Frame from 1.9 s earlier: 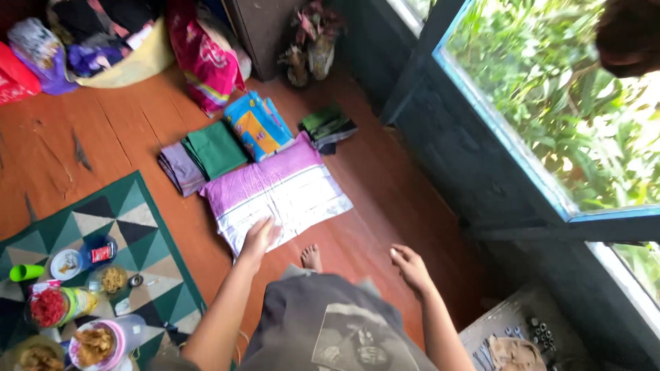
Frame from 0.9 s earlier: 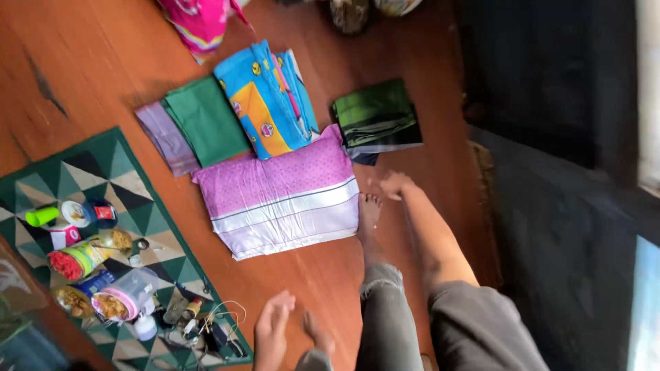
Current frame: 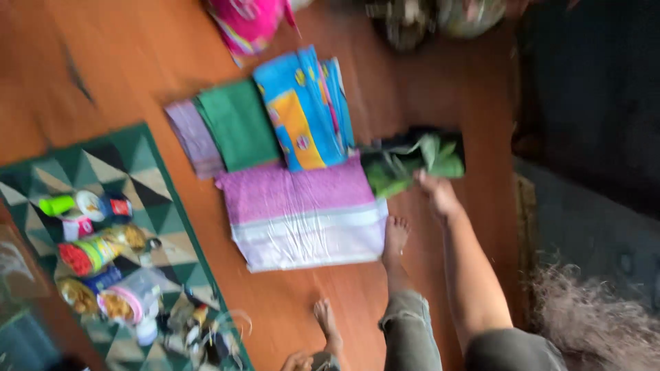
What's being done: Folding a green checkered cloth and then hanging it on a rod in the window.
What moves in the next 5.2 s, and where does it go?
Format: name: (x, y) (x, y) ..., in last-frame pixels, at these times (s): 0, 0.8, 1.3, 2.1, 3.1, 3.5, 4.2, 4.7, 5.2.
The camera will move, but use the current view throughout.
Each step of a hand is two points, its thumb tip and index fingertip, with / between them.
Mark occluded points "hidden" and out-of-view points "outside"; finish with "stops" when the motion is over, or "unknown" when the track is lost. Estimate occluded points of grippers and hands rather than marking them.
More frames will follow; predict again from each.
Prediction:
green checkered cloth: (412, 163) (396, 303) outside outside outside outside outside outside outside
left hand: (305, 349)/(302, 336) (379, 331)/(397, 283) outside outside outside outside outside outside outside
right hand: (421, 176)/(415, 172) outside outside outside outside outside outside outside outside

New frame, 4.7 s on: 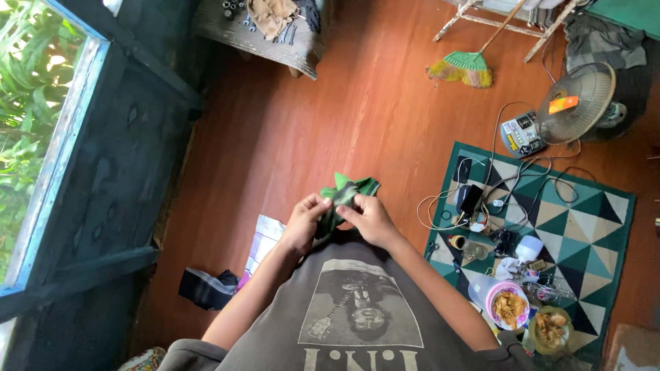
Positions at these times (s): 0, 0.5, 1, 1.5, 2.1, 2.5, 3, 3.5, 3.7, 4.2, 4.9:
green checkered cloth: (345, 198) (328, 184) (344, 173) (349, 201) (373, 184) (361, 135) (324, 198) (420, 131) (403, 151) (496, 62) outside
left hand: (330, 200)/(326, 210) (247, 178)/(253, 182) (329, 212)/(325, 175) (316, 207)/(317, 193) (289, 204)/(292, 195) (227, 109)/(229, 87) (284, 210)/(286, 204) (336, 117)/(342, 109) (390, 127)/(392, 122) (494, 90)/(493, 46) outside
right hand: (339, 209)/(341, 212) (402, 169)/(393, 171) (360, 195)/(359, 204) (376, 212)/(394, 192) (434, 144)/(448, 138) (531, 100)/(523, 85) (407, 249)/(399, 241) (517, 134)/(544, 119) (435, 200)/(427, 195) (503, 93)/(502, 68) outside

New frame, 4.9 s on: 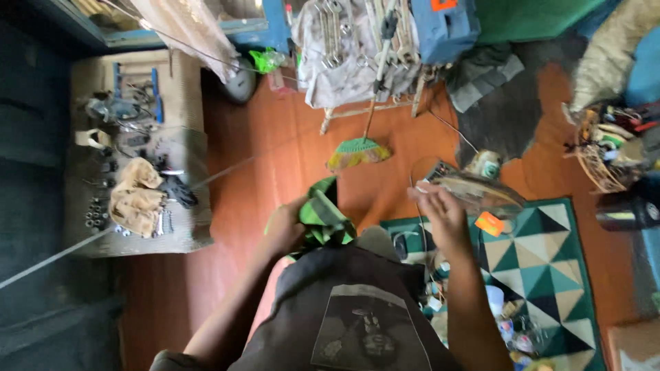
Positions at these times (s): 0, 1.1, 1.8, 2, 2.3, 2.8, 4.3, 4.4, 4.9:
green checkered cloth: (322, 214) (321, 158) (316, 164) (309, 173) (289, 182) (269, 201) (322, 248) (318, 267) outside
broom with green and yellow head: (359, 149) (362, 133) (333, 119) (327, 124) (327, 139) (321, 145) (336, 169) (327, 181) (302, 200)
left hand: (310, 221)/(314, 203) (323, 176)/(317, 171) (288, 159)/(277, 160) (280, 159)/(265, 153) (265, 159)/(239, 147) (253, 166)/(230, 154) (343, 222)/(325, 206) (336, 249)/(318, 237) outside
right hand: (424, 200)/(419, 190) (359, 14)/(369, 21) (277, 87)/(279, 81) (265, 106)/(265, 100) (252, 132)/(250, 128) (231, 150)/(245, 163) (338, 199)/(330, 203) (333, 205)/(321, 211) (255, 261)/(248, 261)

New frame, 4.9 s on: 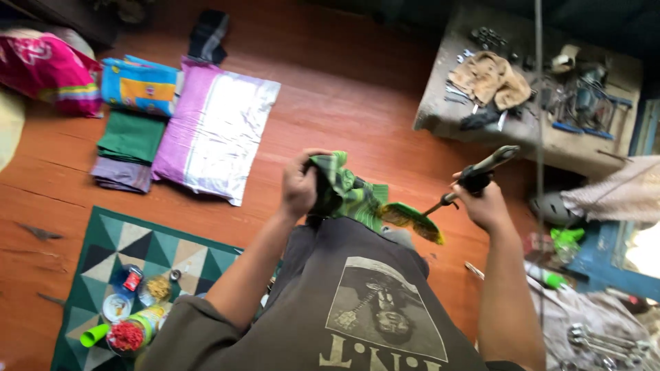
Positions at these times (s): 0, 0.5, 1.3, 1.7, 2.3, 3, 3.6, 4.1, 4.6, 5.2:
green checkered cloth: (345, 192) (305, 94) outside outside outside outside (311, 108) (352, 109) (298, 141) (298, 140)
broom with green and yellow head: (416, 218) (378, 129) (379, 29) (376, 28) (376, 33) stops
left hand: (313, 166)/(327, 154) (275, 75)/(288, 55) outside outside outside outside (279, 53)/(283, 49) (303, 9)/(302, 8) (271, 46)/(274, 43) (221, 106)/(227, 106)
right hand: (455, 188)/(454, 180) (404, 67)/(407, 56) outside outside outside (362, 5)/outside (347, 148)/(363, 127) (415, 221)/(425, 217) (358, 226)/(359, 217) (287, 244)/(291, 241)

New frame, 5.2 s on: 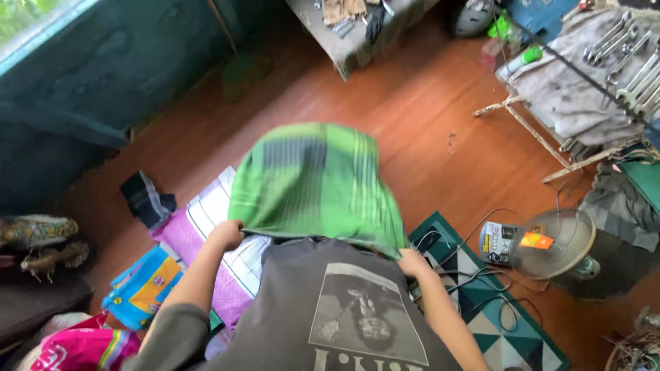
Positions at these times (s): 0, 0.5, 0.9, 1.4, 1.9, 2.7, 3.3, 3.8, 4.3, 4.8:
green checkered cloth: (315, 188) (320, 186) (354, 195) (355, 183) (355, 201) (361, 110) (331, 177) (324, 186) (307, 167) (280, 127)
left hand: (242, 234)/(244, 228) (335, 194)/(342, 183) (308, 193)/(316, 179) (356, 214)/(357, 202) (320, 188)/(320, 183) (237, 106)/(240, 103) (242, 193)/(249, 183) (232, 143)/(239, 140) (312, 162)/(316, 152) (262, 107)/(271, 93)
right hand: (398, 258)/(396, 253) (354, 217)/(354, 184) (413, 200)/(412, 189) (378, 210)/(388, 178) (413, 216)/(404, 208) (509, 149)/(526, 150) (422, 197)/(407, 182) (429, 206)/(430, 195) (312, 173)/(326, 153) (301, 128)/(294, 108)

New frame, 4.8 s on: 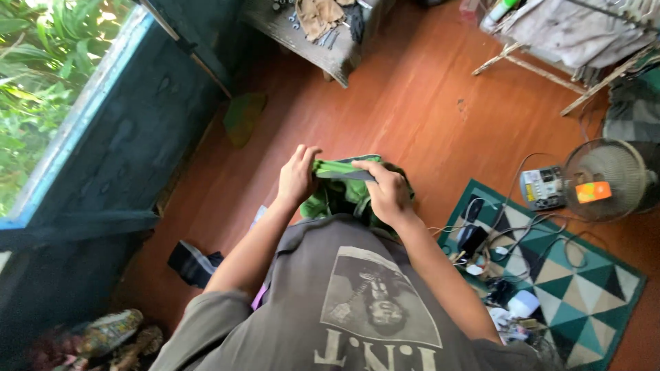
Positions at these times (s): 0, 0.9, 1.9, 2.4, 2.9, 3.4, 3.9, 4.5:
green checkered cloth: (345, 185) (331, 122) (318, 169) (333, 192) (304, 174) (298, 180) (302, 192) (303, 197)
left hand: (315, 171)/(320, 156) (219, 69)/(212, 62) (323, 190)/(330, 176) (306, 186)/(311, 176) (332, 205)/(337, 191) (292, 198)/(294, 182) (270, 176)/(267, 166) (220, 147)/(219, 135)
right hand: (373, 182)/(359, 166) (471, 104)/(466, 83) (334, 206)/(337, 185) (412, 227)/(410, 226) (336, 203)/(345, 185) (330, 217)/(332, 211) (344, 210)/(343, 205) (391, 226)/(405, 215)

